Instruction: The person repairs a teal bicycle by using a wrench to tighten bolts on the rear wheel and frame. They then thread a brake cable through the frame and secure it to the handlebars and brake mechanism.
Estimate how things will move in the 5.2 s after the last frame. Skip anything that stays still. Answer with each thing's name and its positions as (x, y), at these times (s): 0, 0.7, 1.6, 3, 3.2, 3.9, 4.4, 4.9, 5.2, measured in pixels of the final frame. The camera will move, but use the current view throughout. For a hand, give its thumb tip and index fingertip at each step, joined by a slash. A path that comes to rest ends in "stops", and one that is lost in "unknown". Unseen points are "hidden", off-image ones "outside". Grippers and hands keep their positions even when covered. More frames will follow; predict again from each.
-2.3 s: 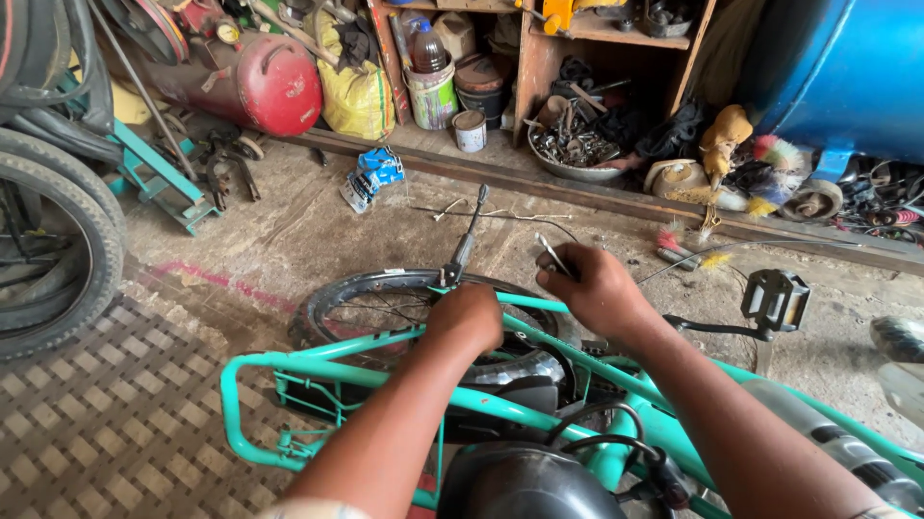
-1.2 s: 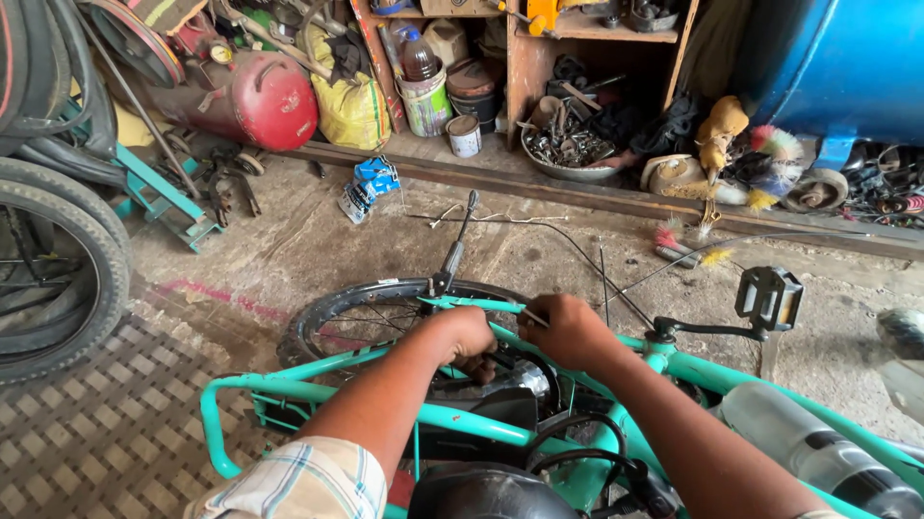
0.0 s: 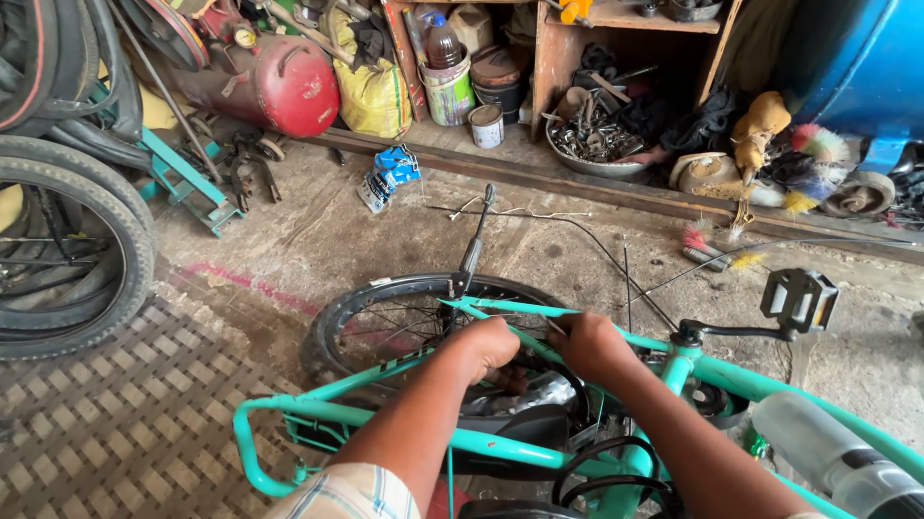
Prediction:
teal bicycle: (657, 407) (619, 383) (607, 375) stops
small steel wrench: (556, 329) (549, 332) (522, 326) (524, 311) (524, 328) (513, 329) (525, 333) (516, 324) (501, 330)
left hand: (519, 349)/(532, 355) (512, 351)/(529, 350) (507, 342)/(512, 344) (505, 343)/(512, 343) (507, 345)/(512, 343) (506, 344)/(513, 342) (490, 371)/(483, 348) (493, 358)/(484, 360) (487, 359)/(480, 360)
right hand: (552, 342)/(560, 336) (545, 332)/(549, 329) (515, 331)/(509, 316) (519, 309)/(525, 313) (515, 336)/(524, 330) (508, 332)/(528, 333) (515, 346)/(532, 321) (509, 340)/(519, 315) (499, 336)/(506, 333)

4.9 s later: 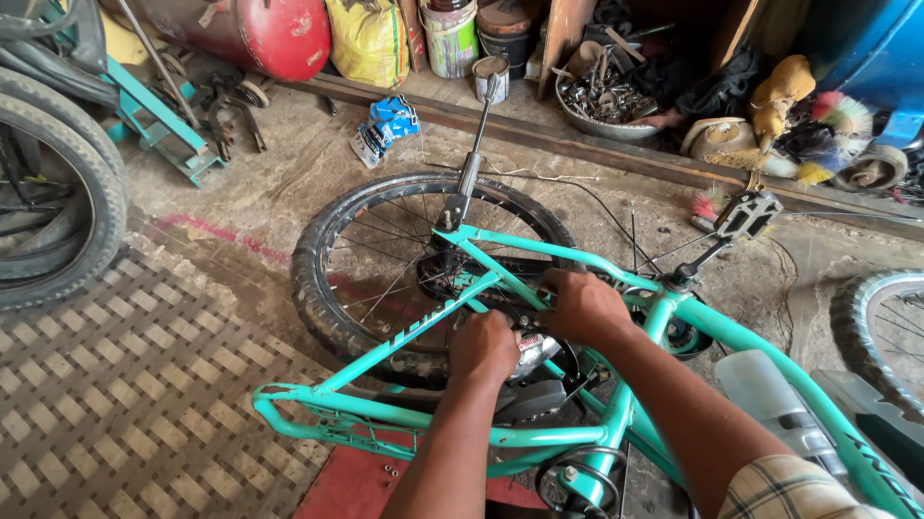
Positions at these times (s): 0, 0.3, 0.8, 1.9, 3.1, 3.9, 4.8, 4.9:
small steel wrench: (543, 300) (528, 306) (522, 309) (522, 306) (526, 314) (540, 316) stops
right hand: (536, 317)/(545, 291) (526, 313)/(532, 310) (519, 314)/(526, 309) (519, 312)/(530, 307) (549, 303)/(522, 307) (548, 304)/(552, 290) (560, 293)/(549, 294) (559, 290)/(550, 294)

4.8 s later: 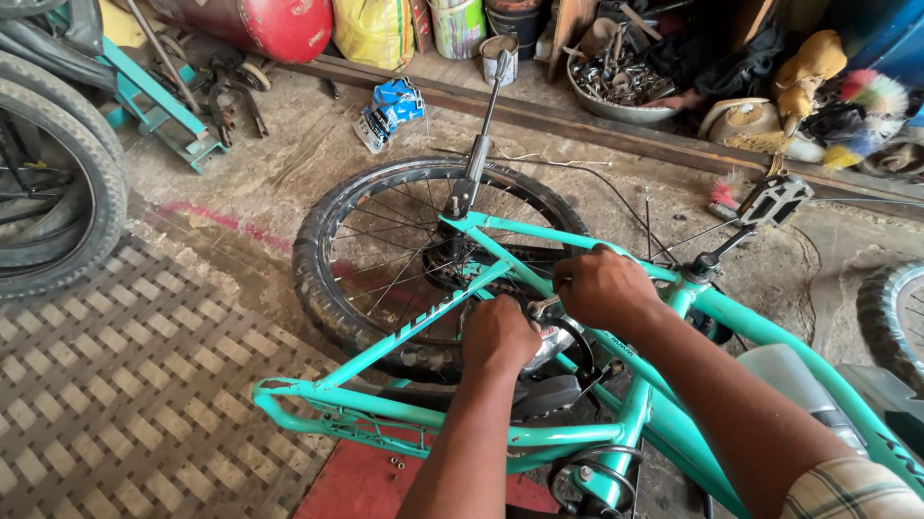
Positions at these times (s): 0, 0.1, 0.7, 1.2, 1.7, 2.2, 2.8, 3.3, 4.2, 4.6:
small steel wrench: (549, 301) (549, 302) (554, 311) (550, 307) (558, 322) (556, 306) (552, 317) (560, 301) (561, 317) (562, 299)
right hand: (570, 286)/(558, 286) (569, 282)/(560, 286) (571, 305)/(566, 300) (562, 292)/(562, 286) (578, 309)/(582, 310) (570, 289)/(567, 286) (575, 327)/(577, 313) (567, 306)/(572, 291) (556, 315)/(574, 299) (557, 306)/(569, 285)

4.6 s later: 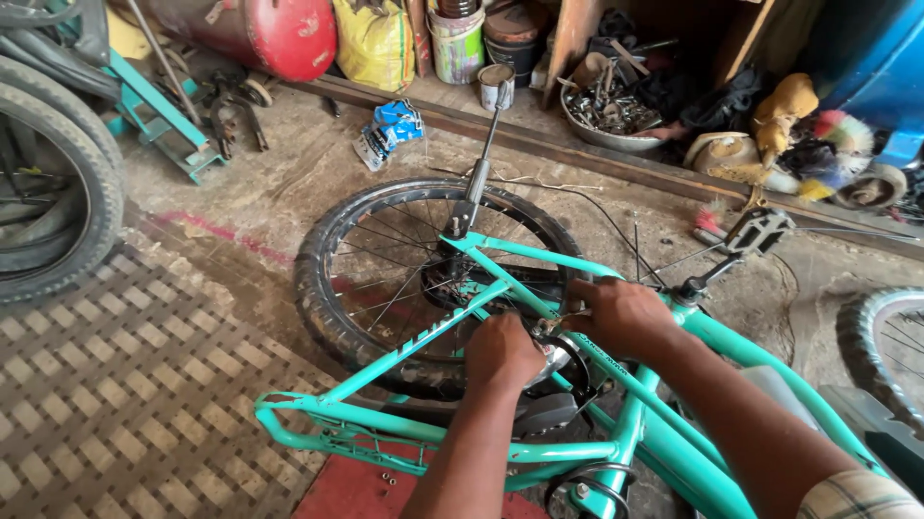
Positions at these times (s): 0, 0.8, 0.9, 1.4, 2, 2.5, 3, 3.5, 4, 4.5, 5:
teal bicycle: (653, 366) (657, 370) (652, 369) (648, 372) (684, 428) (709, 470) (683, 409) (703, 452) (732, 472) outside outside
small steel wrench: (563, 317) (555, 319) (553, 322) (552, 321) (696, 257) outside outside outside outside outside outside
left hand: (538, 350)/(517, 336) (520, 348)/(518, 343) (520, 348)/(517, 344) (530, 348)/(513, 336) (550, 371)/(518, 334) (523, 491)/(495, 440) (320, 370)/(276, 382) (284, 387)/(285, 399) (272, 418)/(277, 448) (166, 469)/(195, 484) (176, 383)/(206, 414)
right hand: (559, 324)/(570, 303) (549, 320)/(564, 312) (546, 319)/(561, 312) (543, 327)/(558, 318) (693, 268)/(706, 265) outside outside outside outside outside outside

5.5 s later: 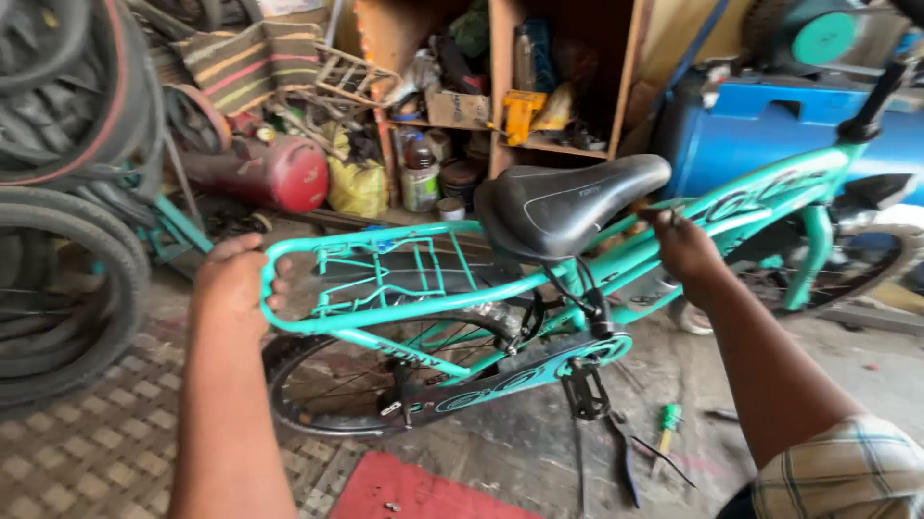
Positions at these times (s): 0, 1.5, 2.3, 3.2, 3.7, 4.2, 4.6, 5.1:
teal bicycle: (580, 296) (519, 292) (543, 268) (553, 262) (575, 247) (559, 250) (537, 257) (539, 259)
small steel wrench: (670, 219) (438, 491) (454, 371) (558, 311) (543, 282) (527, 283) stops
left hand: (267, 263)/(259, 241) (406, 283)/(383, 229) (423, 270)/(387, 234) (518, 315)/(494, 266) (549, 251)/(527, 252) (515, 280)/(495, 262) (498, 314)/(471, 268) (494, 312)/(469, 279)
right hand: (661, 218)/(648, 218) (443, 490)/(440, 488) (455, 390)/(453, 388) (547, 317)/(542, 322) (526, 276)/(522, 274) (506, 276)/(505, 273) stops

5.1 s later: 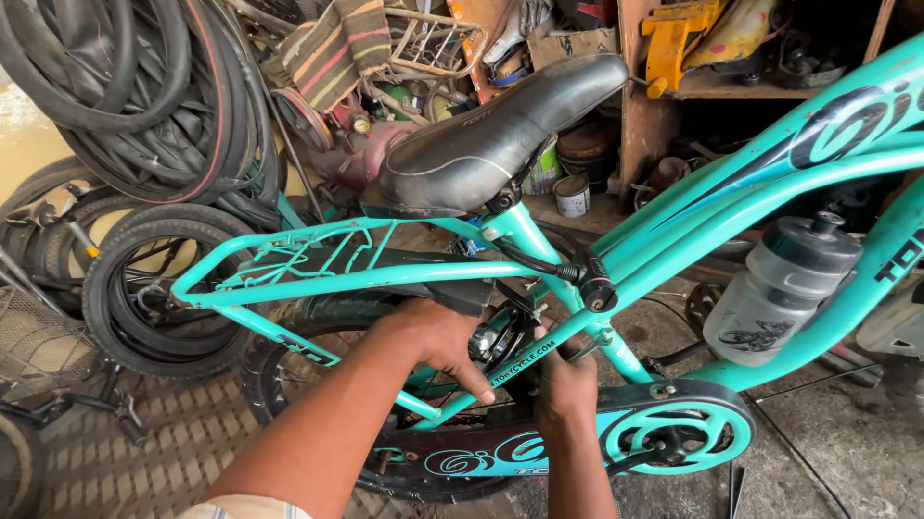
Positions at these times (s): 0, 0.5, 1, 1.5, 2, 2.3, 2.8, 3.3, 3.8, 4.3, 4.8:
small steel wrench: (585, 350) (574, 357) (563, 363) (551, 370) (535, 388) (533, 393) (549, 400) (566, 407) (566, 359) (555, 357) (564, 359)
left hand: (480, 406)/(472, 334) (478, 410)/(467, 330) (477, 409)/(468, 331) (481, 407)/(475, 329) (481, 407)/(474, 328) (481, 409)/(474, 331) (478, 410)/(471, 328) (468, 404)/(464, 327) (478, 394)/(462, 335) stops
right hand: (541, 331)/(539, 322) (545, 346)/(545, 331) (538, 346)/(542, 330) (547, 316)/(541, 326) (560, 319)/(550, 314) (551, 319)/(542, 311) (562, 327)/(551, 322) (585, 338)/(560, 356) (567, 362)/(571, 334) (559, 370)/(560, 351) (574, 358)/(574, 341)

